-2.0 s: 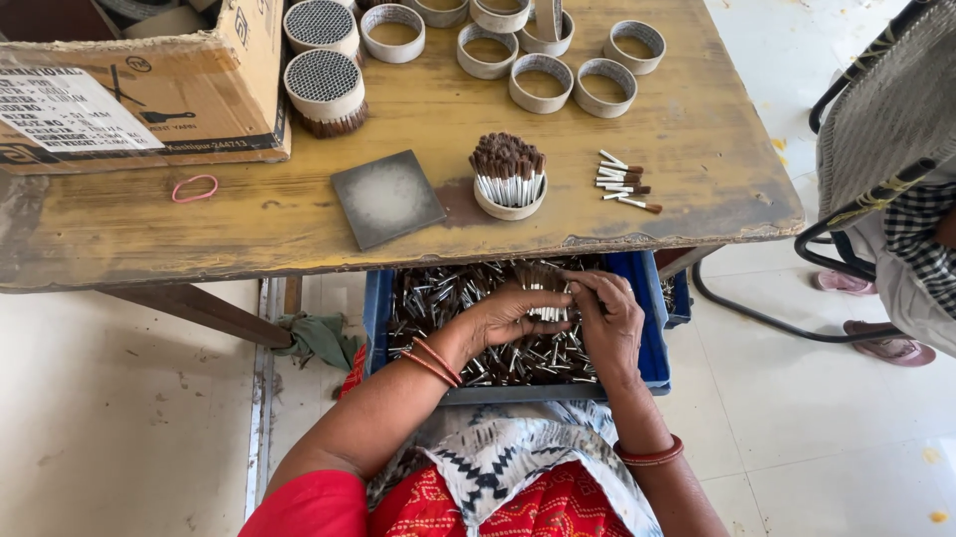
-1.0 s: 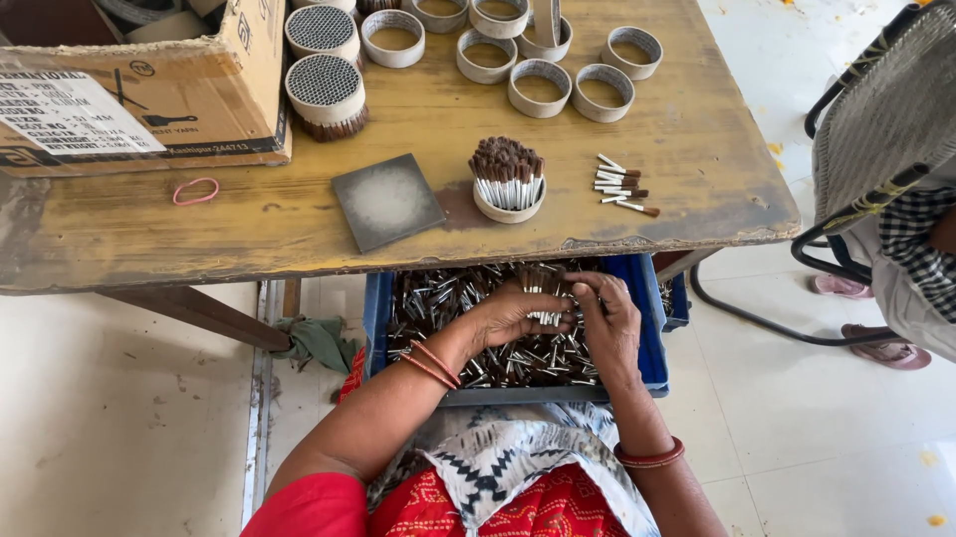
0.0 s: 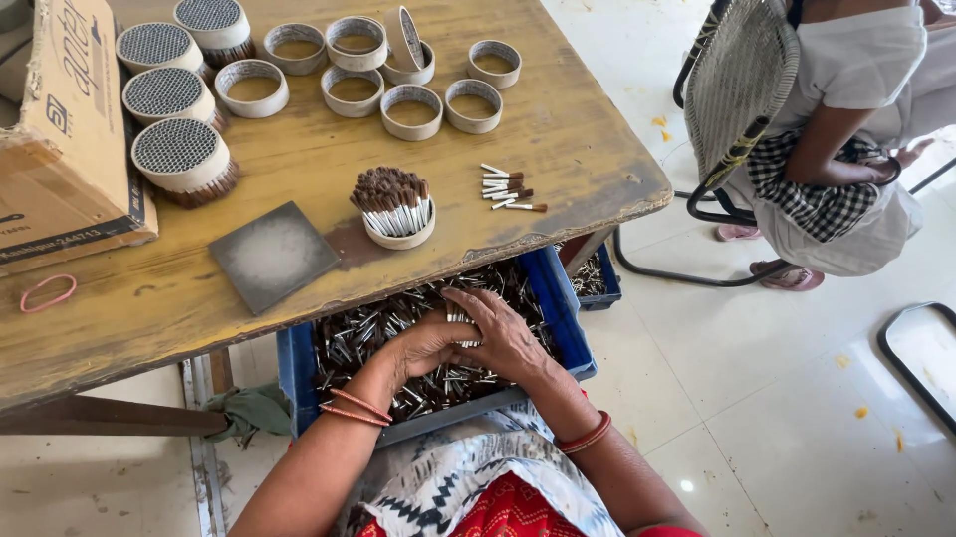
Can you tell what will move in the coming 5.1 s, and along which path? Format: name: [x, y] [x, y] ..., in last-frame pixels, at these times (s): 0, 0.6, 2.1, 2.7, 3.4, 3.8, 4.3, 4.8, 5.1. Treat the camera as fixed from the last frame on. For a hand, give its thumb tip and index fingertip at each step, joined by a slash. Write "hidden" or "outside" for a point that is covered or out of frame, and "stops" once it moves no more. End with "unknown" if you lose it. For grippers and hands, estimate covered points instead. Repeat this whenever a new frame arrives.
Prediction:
bundle of small brown-bristled brushes: [463, 321] [478, 314] [465, 309] [478, 310] [461, 305] [466, 307] [484, 313] [445, 306] [452, 300]
left hand: [478, 335]/[487, 312] [489, 344]/[482, 277] [490, 326]/[494, 297] [494, 334]/[476, 279] [483, 310]/[482, 286] [484, 327]/[480, 291] [493, 338]/[480, 270] [461, 294]/[472, 287] [472, 304]/[472, 292]
right hand: [449, 359]/[447, 290] [482, 299]/[481, 294] [509, 288]/[509, 280] [492, 294]/[488, 274] [510, 287]/[512, 276] [470, 313]/[465, 290] [486, 294]/[482, 287] [469, 320]/[462, 310] [454, 331]/[467, 294]

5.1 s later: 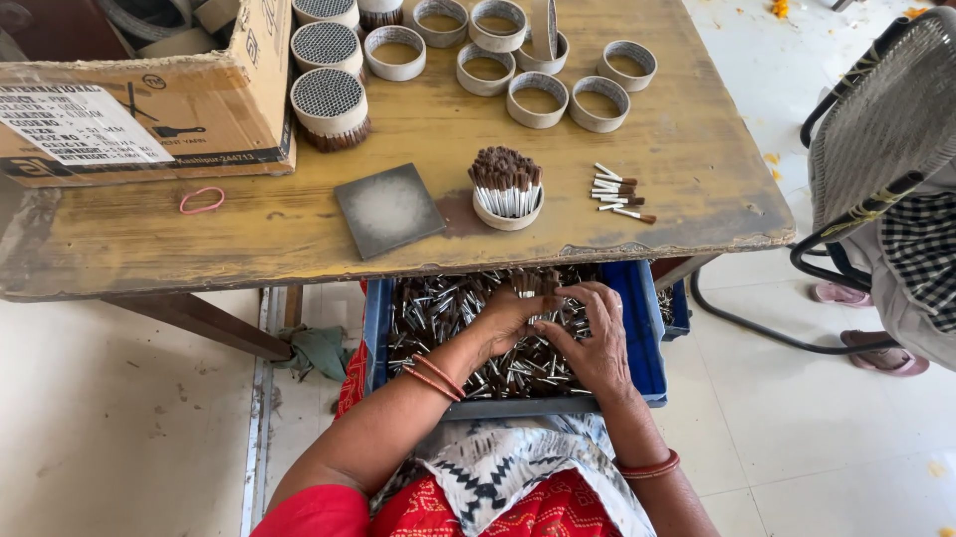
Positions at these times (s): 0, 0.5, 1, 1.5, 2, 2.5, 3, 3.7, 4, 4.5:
bundle of small brown-bristled brushes: [536, 294] [552, 310] [546, 319] [544, 315] [551, 321] [567, 266] [495, 183] hidden hidden hidden
left hand: [556, 302]/[557, 291] [571, 319]/[576, 304] [562, 332]/[572, 313] [564, 339]/[571, 314] [563, 335]/[553, 261] [539, 325]/[539, 266] [508, 224]/[459, 104] [509, 243]/[465, 117] [489, 262]/[483, 200] [456, 356]/[498, 289]
right hand: [541, 324]/[563, 291] [575, 304]/[576, 301] [524, 354]/[546, 279] [533, 347]/[536, 281] [521, 330]/[539, 299] [565, 234]/[568, 243] [479, 172]/[484, 164] [476, 208]/[480, 130] [580, 263]/[577, 241] [567, 309]/[569, 290]

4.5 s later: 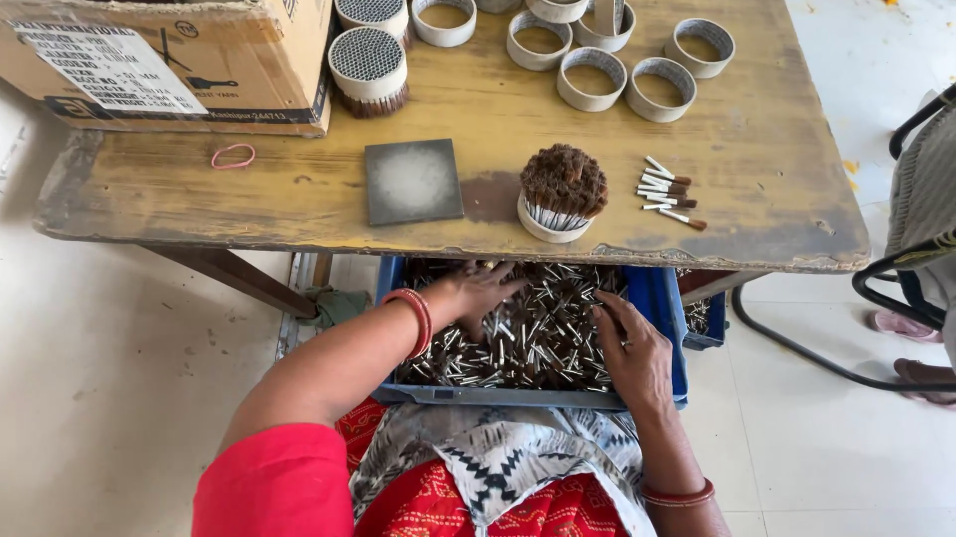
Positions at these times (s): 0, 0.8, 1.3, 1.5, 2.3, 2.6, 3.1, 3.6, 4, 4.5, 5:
bundle of small brown-bristled brushes: hidden [564, 323] [549, 310] [559, 300] [566, 307] [564, 309] [559, 294] [546, 310] [557, 294] [548, 297] [550, 300]
left hand: [474, 344]/[526, 280] [553, 359]/[554, 331] [556, 275]/[571, 292] [569, 324]/[568, 301] [576, 332]/[572, 302] [584, 333]/[583, 323] [574, 320]/[558, 304] [563, 273]/[573, 288] [572, 322]/[564, 295] [569, 299]/[571, 295] [567, 280]/[577, 290]
right hand: [597, 314]/[601, 294] [557, 345]/[584, 288] [561, 316]/[562, 298] [570, 312]/[578, 289] [583, 302]/[595, 282] [585, 317]/[578, 305] [570, 309]/[576, 284] [571, 313]/[569, 297] [566, 312]/[568, 294] [563, 315]/[563, 299] [579, 308]/[582, 298]

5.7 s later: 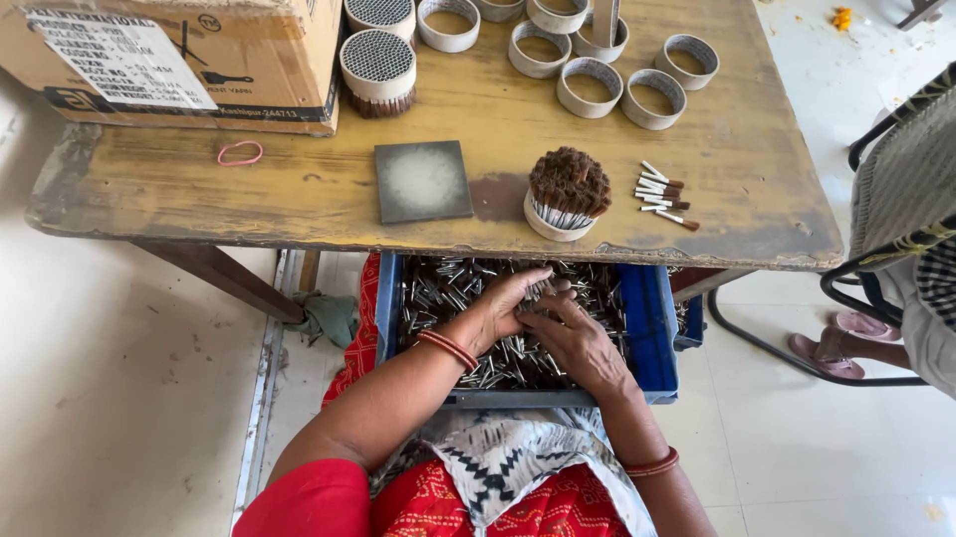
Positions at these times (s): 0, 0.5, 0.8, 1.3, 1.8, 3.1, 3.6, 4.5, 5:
bundle of small brown-bristled brushes: [541, 294] [541, 308] [553, 302] [544, 299] [548, 318] [552, 297] [550, 299] [551, 290] [557, 297]
left hand: [549, 268]/[563, 282] [561, 288]/[565, 292] [566, 331]/[570, 306] [561, 279]/[568, 290] [571, 327]/[579, 314] [566, 313]/[571, 298] [562, 289]/[570, 286] [573, 306]/[575, 295] [578, 322]/[584, 301]
right hand: [534, 341]/[528, 312] [539, 334]/[549, 307] [534, 335]/[563, 268] [569, 310]/[571, 295] [532, 345]/[549, 273] [559, 314]/[561, 296] [577, 309]/[576, 292] [572, 308]/[569, 286] [583, 301]/[583, 290]

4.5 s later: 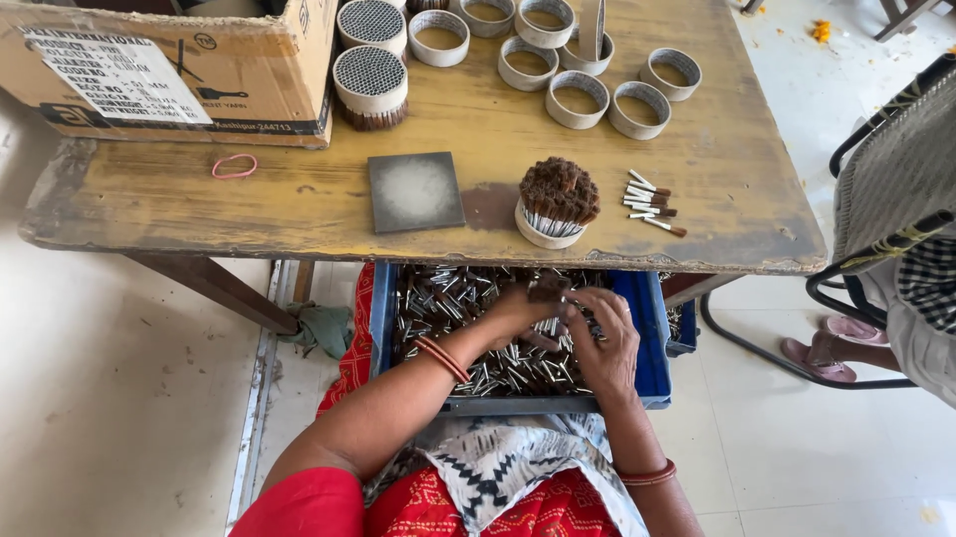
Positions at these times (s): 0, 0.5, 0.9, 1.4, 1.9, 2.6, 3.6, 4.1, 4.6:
bundle of small brown-bristled brushes: [548, 294] [554, 301] [550, 301] [550, 302] [547, 291] [551, 299] [552, 315] [566, 308] [580, 315]
left hand: [569, 310]/[572, 299] [575, 325]/[580, 304] [555, 313]/[561, 305] [563, 288]/[573, 286] [564, 311]/[565, 302] [557, 312]/[558, 300] [568, 341]/[575, 318] [562, 329]/[569, 294] [578, 341]/[593, 286]
right hand: [569, 311]/[565, 289] [580, 304]/[579, 294] [548, 324]/[546, 307] [574, 313]/[578, 299] [569, 314]/[571, 298] [548, 325]/[554, 310] [538, 346]/[547, 286] [594, 305]/[594, 287] [605, 298]/[607, 299]

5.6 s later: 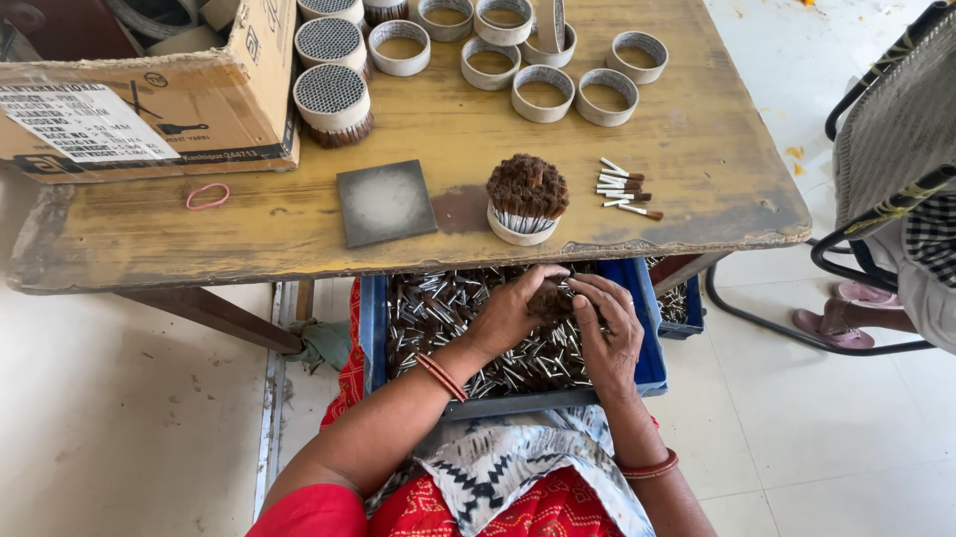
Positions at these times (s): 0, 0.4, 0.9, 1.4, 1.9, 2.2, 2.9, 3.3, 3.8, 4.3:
bundle of small brown-bristled brushes: [551, 300] [563, 308] [534, 317] [549, 295] [536, 251] [463, 188] [477, 171] [459, 160] [496, 188] [461, 170]
left hand: [563, 315]/[564, 267] [569, 335]/[581, 278] [554, 326]/[563, 306] [566, 325]/[569, 294] [549, 277]/[542, 230] [484, 181]/[481, 185] [498, 168]/[501, 165] [485, 160]/[484, 149] [522, 220]/[492, 123] [481, 159]/[493, 151]
right hand: [575, 297]/[575, 279] [585, 293]/[582, 290] [522, 335]/[537, 278] [548, 342]/[562, 274] [555, 265]/[556, 237] [535, 206]/[535, 184] [534, 211]/[535, 189] [503, 208]/[528, 118] [492, 211]/[490, 178] [552, 211]/[549, 195]

